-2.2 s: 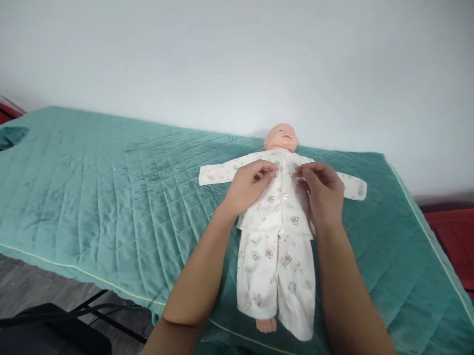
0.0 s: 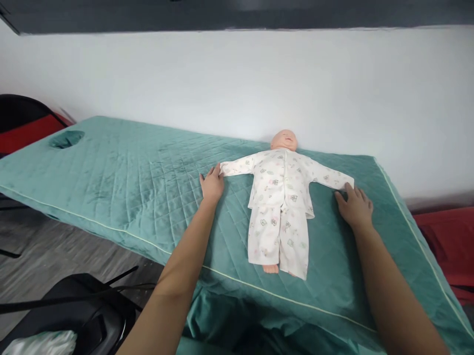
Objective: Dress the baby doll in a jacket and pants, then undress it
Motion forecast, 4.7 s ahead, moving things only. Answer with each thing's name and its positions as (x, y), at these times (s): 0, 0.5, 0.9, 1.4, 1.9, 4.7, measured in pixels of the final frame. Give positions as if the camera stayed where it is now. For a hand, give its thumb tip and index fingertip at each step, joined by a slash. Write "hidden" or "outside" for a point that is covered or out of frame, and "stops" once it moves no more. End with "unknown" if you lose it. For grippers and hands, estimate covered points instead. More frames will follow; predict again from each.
crumpled white garment with teal print: (42, 344) (42, 344) (42, 344) (42, 344) (42, 344) outside
left hand: (221, 173)/(221, 164) (219, 178)/(223, 167) (231, 218)/(238, 208) (254, 263)/(258, 259) (252, 267)/(252, 270) outside/(67, 349)
right hand: (338, 193)/(346, 185) (337, 192)/(347, 183) (300, 243)/(302, 221) (282, 271)/(275, 261) (284, 271)/(280, 270) (317, 241)/(316, 236)

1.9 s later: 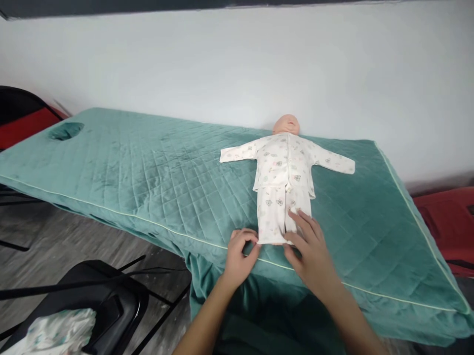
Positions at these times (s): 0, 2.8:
crumpled white garment with teal print: (58, 333) outside
left hand: (258, 241)/(259, 244) outside/(88, 323)
right hand: (289, 242)/(285, 242) (319, 218)/(318, 214)

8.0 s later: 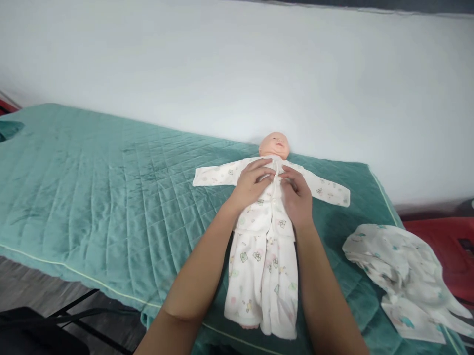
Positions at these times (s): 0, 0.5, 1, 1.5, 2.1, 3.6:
left hand: (272, 177)/(277, 176) (274, 179)/(276, 176) (272, 181)/(276, 179) (271, 182)/(276, 182) (274, 194)/(278, 196) (270, 195)/(269, 196)
right hand: (285, 181)/(280, 178) (281, 185)/(275, 179) (280, 188)/(280, 181) (281, 188)/(280, 181) (280, 194)/(281, 188) (283, 192)/(285, 192)

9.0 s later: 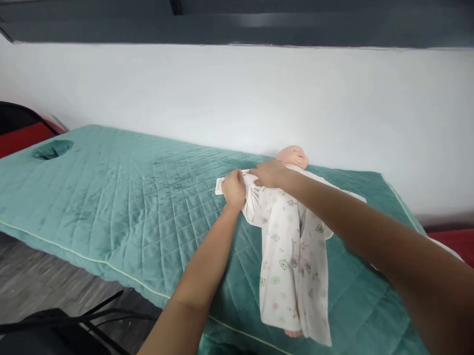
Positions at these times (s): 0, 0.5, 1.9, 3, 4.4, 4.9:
baby doll: (293, 159) (303, 159) (293, 160) (285, 158) (269, 152) (273, 157)
white printed baby jacket: (273, 199) (267, 202) (314, 204) (330, 210) (334, 209) (338, 210)
left hand: (240, 173)/(241, 173) (235, 181)/(239, 177) (324, 188)/(316, 186) (320, 188)/(320, 182) (305, 176)/(310, 170) (308, 184)/(312, 177)
right hand: (255, 183)/(253, 177) (266, 177)/(266, 174) (323, 190)/(319, 182) (337, 193)/(335, 189) (344, 188)/(341, 186) (349, 192)/(353, 182)

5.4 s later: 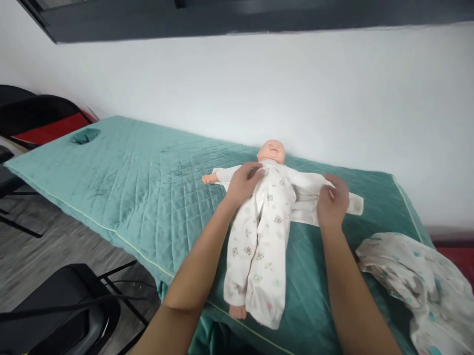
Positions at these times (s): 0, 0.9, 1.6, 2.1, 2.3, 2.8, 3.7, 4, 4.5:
white printed baby pants: (260, 242) (253, 247) (259, 249) (256, 250) (255, 250) (252, 252) (250, 256) (252, 261) (252, 267)
left hand: (261, 173)/(263, 167) (250, 191)/(256, 183) (259, 188)/(259, 176) (260, 189)/(259, 181) (258, 189)/(259, 183) (251, 191)/(253, 192) (251, 189)/(242, 202) (244, 206)/(239, 220) (247, 207)/(246, 211)
right hand: (325, 188)/(323, 177) (268, 205)/(285, 173) (267, 207)/(273, 181) (267, 205)/(275, 191) (267, 203)/(273, 196) (269, 201)/(273, 200) (268, 203)/(276, 206) (272, 204)/(275, 204) (272, 217)/(275, 220)

